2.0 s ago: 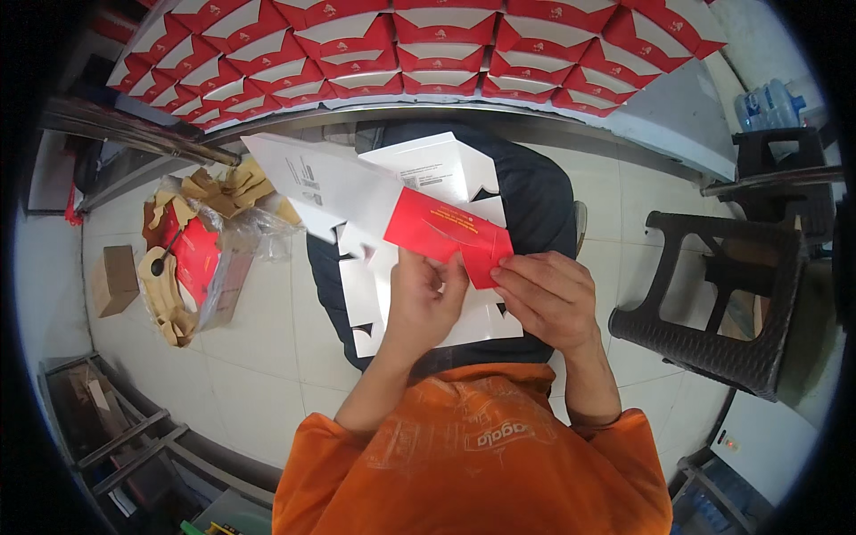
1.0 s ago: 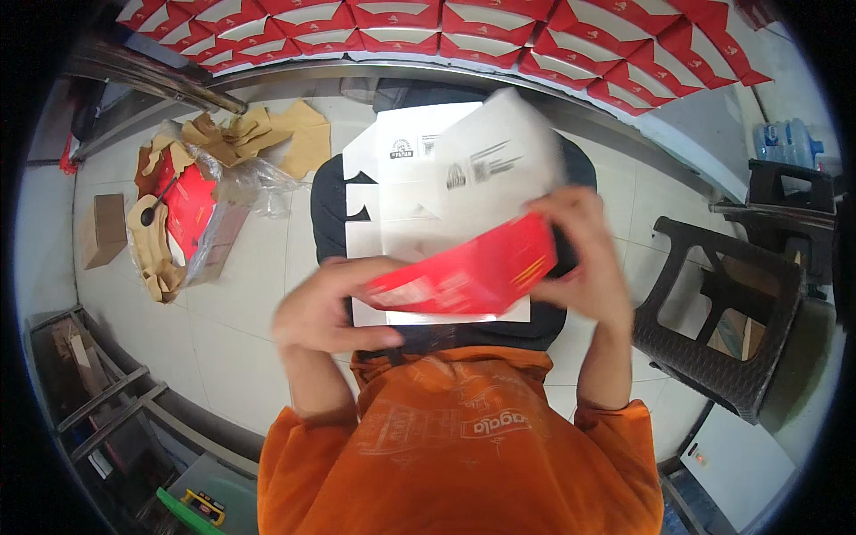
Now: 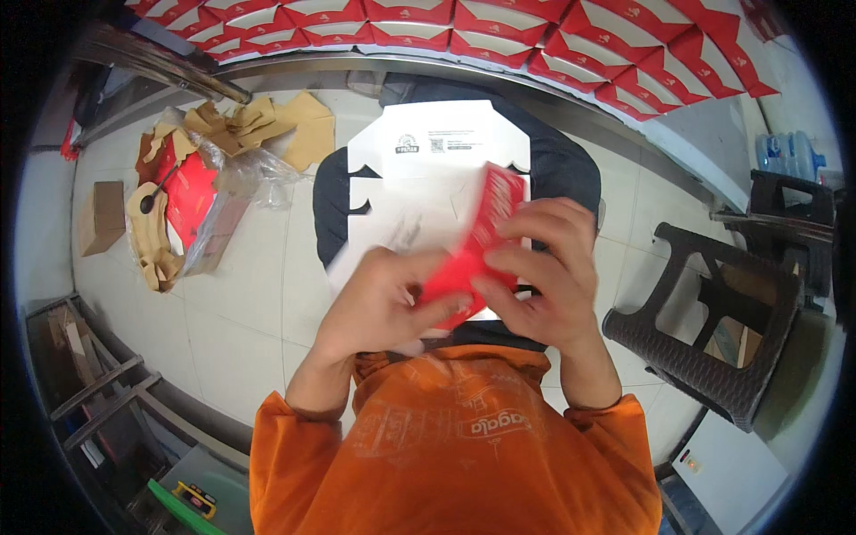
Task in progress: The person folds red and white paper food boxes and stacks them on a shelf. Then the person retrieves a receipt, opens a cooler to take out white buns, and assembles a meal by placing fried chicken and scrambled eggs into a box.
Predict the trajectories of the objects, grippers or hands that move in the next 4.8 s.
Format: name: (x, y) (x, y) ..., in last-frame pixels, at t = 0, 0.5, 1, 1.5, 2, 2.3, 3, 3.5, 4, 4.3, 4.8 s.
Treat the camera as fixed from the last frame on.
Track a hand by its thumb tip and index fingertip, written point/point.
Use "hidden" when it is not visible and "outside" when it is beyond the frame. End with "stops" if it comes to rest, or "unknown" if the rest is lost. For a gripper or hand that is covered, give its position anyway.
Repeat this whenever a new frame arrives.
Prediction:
red and white paper food box: (448, 254) (444, 258) (432, 253) (438, 281) (457, 287) (468, 302) (463, 242) (516, 159) hidden hidden hidden
red and white paper food box: (428, 174) (428, 174) (428, 174) (428, 174) (428, 174) (428, 174) (428, 174) (428, 174) (428, 174) (428, 174) (439, 209)
left hand: (459, 298)/(466, 266) (447, 253)/(451, 229) (482, 275)/(475, 235) (365, 318)/(423, 208) (442, 334)/(438, 194) (451, 351)/(479, 223) (428, 237)/(403, 205) (383, 205)/(357, 170) unknown
right hand: (468, 294)/(488, 258) (477, 285)/(478, 253) (476, 305)/(454, 234) (473, 258)/(473, 218) (463, 345)/(470, 250) (531, 305)/(487, 240) (513, 239)/(520, 211) (527, 213)/(551, 186) (437, 240)/(458, 181) (487, 260)/(512, 223) (554, 254)/(543, 249)

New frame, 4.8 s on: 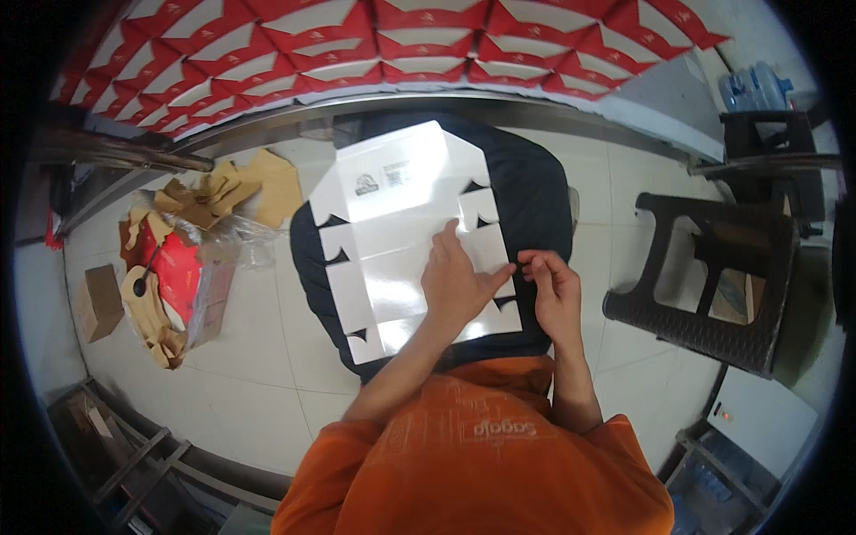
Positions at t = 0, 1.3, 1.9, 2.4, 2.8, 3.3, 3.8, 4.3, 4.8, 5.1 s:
red and white paper food box: (412, 243) (444, 312) (431, 324) (435, 302) (432, 295) (392, 302) (425, 296) (424, 278) (377, 325) (427, 328)
left hand: (503, 264)/(457, 224) (420, 330)/(406, 350) (410, 347)/(412, 348) (453, 389)/(452, 359) (438, 368)/(444, 358) (386, 305)/(386, 269) (438, 293)/(436, 268) (461, 291)/(448, 264) (405, 411)/(348, 256) (426, 368)/(410, 243)
right hand: (537, 260)/(525, 256) (464, 314)/(468, 283) (465, 368)/(451, 318) (468, 381)/(447, 306) (466, 361)/(476, 347) (467, 385)/(471, 355) (456, 312)/(453, 275) (490, 302)/(461, 243) (464, 276)/(456, 269) (444, 351)/(447, 283)

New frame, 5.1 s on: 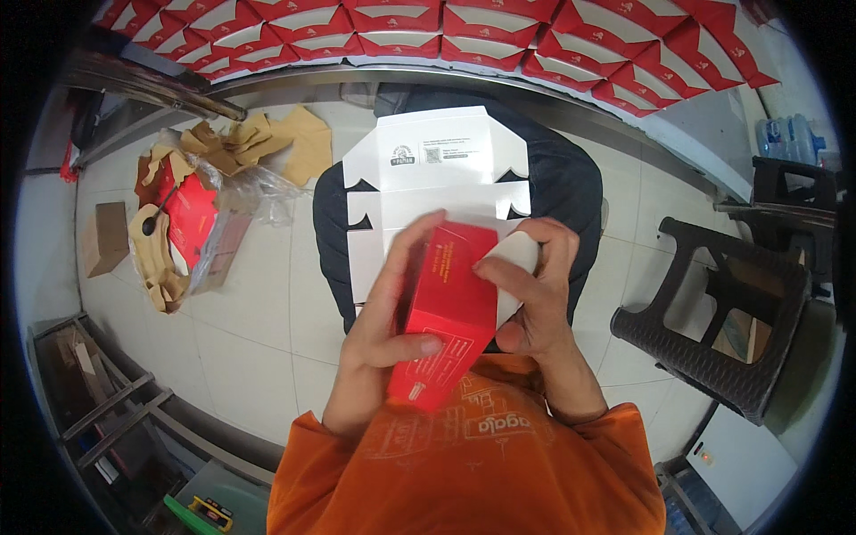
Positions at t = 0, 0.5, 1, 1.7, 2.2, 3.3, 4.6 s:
red and white paper food box: (455, 308) (414, 304) (470, 262) (126, 123) hidden hidden hidden
red and white paper food box: (431, 194) (431, 194) (431, 194) (431, 194) (431, 194) (530, 254) (475, 261)
left hand: (446, 349)/(443, 218) (380, 289)/(416, 218) (422, 252)/(405, 226) (377, 183)/(382, 178) (527, 241)/(499, 204) (472, 308)/(475, 295) (468, 334)/(475, 329)
right hand: (462, 335)/(477, 265) (474, 287)/(469, 237) (523, 257)/(527, 236) (257, 122)/(129, 63) (371, 26)/outside (566, 233)/(575, 190) (500, 357)/(504, 339)

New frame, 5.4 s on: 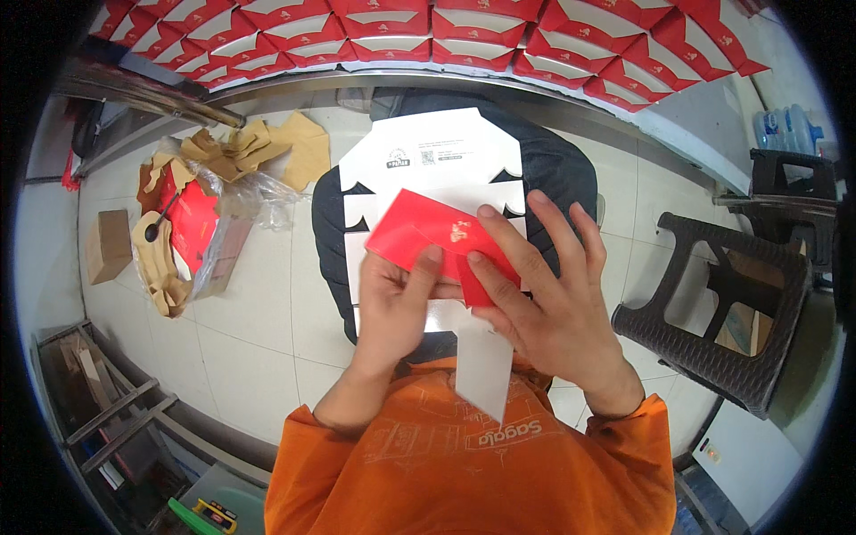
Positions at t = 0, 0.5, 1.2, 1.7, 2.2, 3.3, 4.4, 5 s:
red and white paper food box: (448, 261) (465, 232) (449, 302) (451, 318) (117, 117) hidden hidden hidden
red and white paper food box: (431, 174) (431, 174) (431, 174) (431, 174) hidden (447, 194) (445, 278) (456, 267)
left hand: (438, 246)/(445, 226) (494, 248)/(480, 219) (439, 314)/(457, 213) (460, 338)/(474, 214) (429, 208)/(434, 164) (471, 228)/(459, 192) (417, 293)/(404, 300) (459, 353)/(466, 332)
right hand: (478, 318)/(479, 268) (532, 281)/(509, 230) (494, 262)/(477, 237) (560, 288)/(485, 255) (380, 204)/(288, 121) (509, 285)/(519, 256) (469, 303)/(464, 243) (500, 347)/(506, 302)

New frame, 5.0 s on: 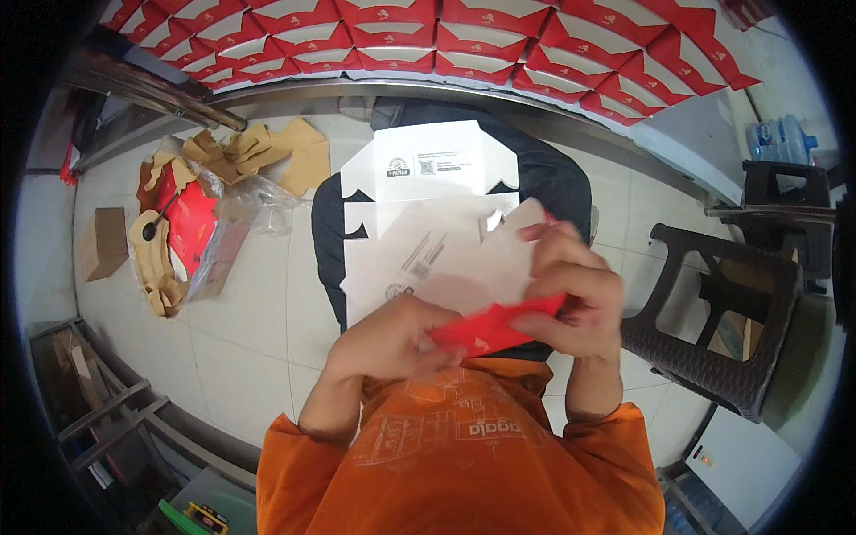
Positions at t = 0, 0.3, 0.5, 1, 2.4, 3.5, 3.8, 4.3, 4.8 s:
red and white paper food box: (455, 274) (452, 266) (450, 268) (425, 278) (427, 239) (405, 283) (409, 279) (444, 286) (388, 268)
left hand: (457, 359)/(464, 338) (453, 334)/(456, 334) (461, 346)/(470, 339) (418, 269)/(425, 242) (428, 213)/(423, 185) (324, 240)/(364, 207) (345, 263)/(379, 197) (422, 315)/(410, 202) (286, 263)/(347, 186)
right hand: (498, 351)/(504, 307) (499, 334)/(498, 320) (479, 335)/(480, 316) (462, 327)/(460, 278) (458, 266)/(455, 239) (503, 219)/(486, 217) (470, 235)/(461, 239) (482, 307)/(472, 240) (475, 286)/(476, 249)

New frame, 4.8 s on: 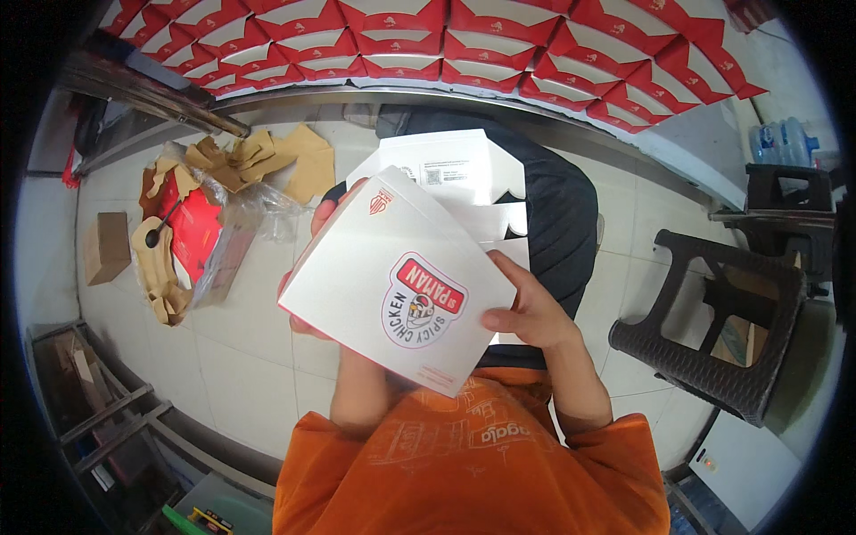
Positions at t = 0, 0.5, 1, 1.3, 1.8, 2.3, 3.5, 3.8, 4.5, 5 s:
red and white paper food box: (399, 281) (485, 255) outside hidden outside hidden hidden hidden hidden hidden
red and white paper food box: (461, 181) (461, 181) (461, 181) (461, 181) (461, 181) (461, 181) (461, 181) (461, 181) (435, 241) (399, 243)
left hand: (297, 276)/(356, 197) (435, 249)/(425, 217) (248, 77)/(276, 69) unknown
right hand: (484, 298)/(485, 260) (532, 255)/(537, 222) (590, 60)/outside unknown

